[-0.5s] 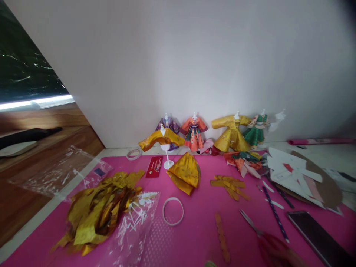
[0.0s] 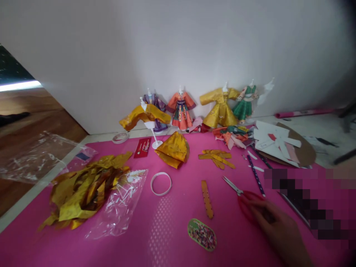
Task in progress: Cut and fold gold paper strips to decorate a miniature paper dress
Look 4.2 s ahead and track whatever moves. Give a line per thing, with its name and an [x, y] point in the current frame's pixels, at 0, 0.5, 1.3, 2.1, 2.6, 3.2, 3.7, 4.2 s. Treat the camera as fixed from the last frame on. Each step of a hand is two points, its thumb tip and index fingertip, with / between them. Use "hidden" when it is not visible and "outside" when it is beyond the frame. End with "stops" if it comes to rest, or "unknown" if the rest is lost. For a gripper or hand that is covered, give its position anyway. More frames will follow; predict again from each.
red-handled scissors: [242, 195] [243, 193] [240, 189] [261, 201] [253, 213] [249, 211] [247, 211] [245, 213]
oval green tray of colorful rhinestones: [202, 234] [206, 241] [205, 231] [219, 227] [218, 225] [218, 221] stops
gold paper strip dotted with rhinestones: [207, 200] [207, 200] [207, 200] [207, 200] [207, 200] [206, 186] [205, 190] [201, 185]
right hand: [251, 208]/[250, 205] [260, 204]/[259, 204] [248, 197]/[247, 194] [267, 216]/[260, 202] [253, 227]/[250, 206] [251, 224]/[248, 206] [252, 223]/[247, 207] [251, 226]/[245, 208]

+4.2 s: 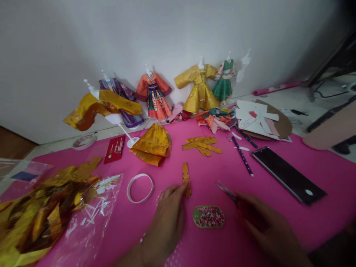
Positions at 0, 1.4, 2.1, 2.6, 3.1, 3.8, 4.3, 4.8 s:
red-handled scissors: [236, 200] [237, 201] [236, 201] [236, 201] [237, 200] [238, 200] [248, 202] [240, 221]
oval green tray of colorful rhinestones: [209, 217] [209, 217] [209, 217] [209, 217] [209, 217] [210, 218] [209, 221] [213, 229]
gold paper strip dotted with rhinestones: [186, 180] [184, 186] [186, 186] [189, 187] [189, 188] stops
left hand: [179, 205]/[189, 185] [182, 203]/[194, 192] [186, 203]/[193, 192] [191, 208]/[195, 193] [188, 213]/[196, 193] [200, 226]/[205, 213] [195, 231]/[200, 216] [197, 239]/[199, 218]

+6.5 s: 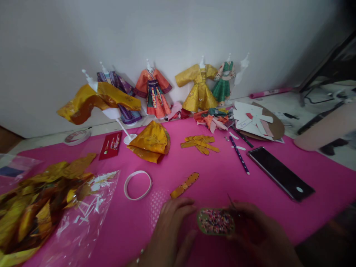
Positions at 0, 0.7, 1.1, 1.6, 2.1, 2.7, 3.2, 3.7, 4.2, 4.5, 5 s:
red-handled scissors: [236, 213] [235, 218] [228, 224] [227, 225] [227, 226] [228, 225] [228, 225] [229, 224] [228, 226] [230, 227] [235, 224]
oval green tray of colorful rhinestones: [216, 222] [215, 227] [211, 231] [211, 232] [211, 235] [211, 234] [211, 234] [212, 234] [211, 236] [211, 235] [213, 234]
left hand: [190, 229]/[197, 211] [195, 243]/[202, 218] [207, 245]/[222, 236] [207, 252]/[218, 232] [196, 239]/[205, 243] [202, 247]/[208, 240] [203, 247]/[208, 231] [202, 246]/[209, 229] [203, 250]/[216, 231] [202, 252]/[217, 235] [193, 245]/[199, 219]
right hand: [232, 228]/[230, 210] [230, 232]/[229, 213] [228, 238]/[226, 220] [227, 242]/[225, 221] [225, 245]/[223, 222] [226, 243]/[224, 223] [226, 244]/[224, 224] [226, 242]/[224, 223] [226, 244]/[224, 225] [227, 243]/[226, 224] [229, 241]/[230, 219]

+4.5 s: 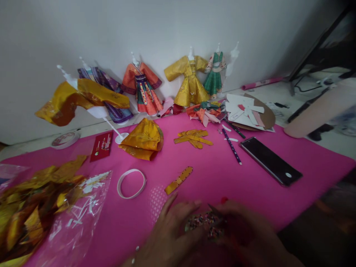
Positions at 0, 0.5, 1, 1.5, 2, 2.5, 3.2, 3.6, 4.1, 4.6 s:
left hand: [196, 243]/[209, 226] [187, 237]/[192, 212] [197, 247]/[192, 211] [203, 261]/[203, 229] [201, 261]/[202, 231] [201, 259]/[203, 226] [199, 256]/[206, 234] [192, 242]/[201, 229] [187, 239]/[198, 231] [189, 237]/[190, 213]

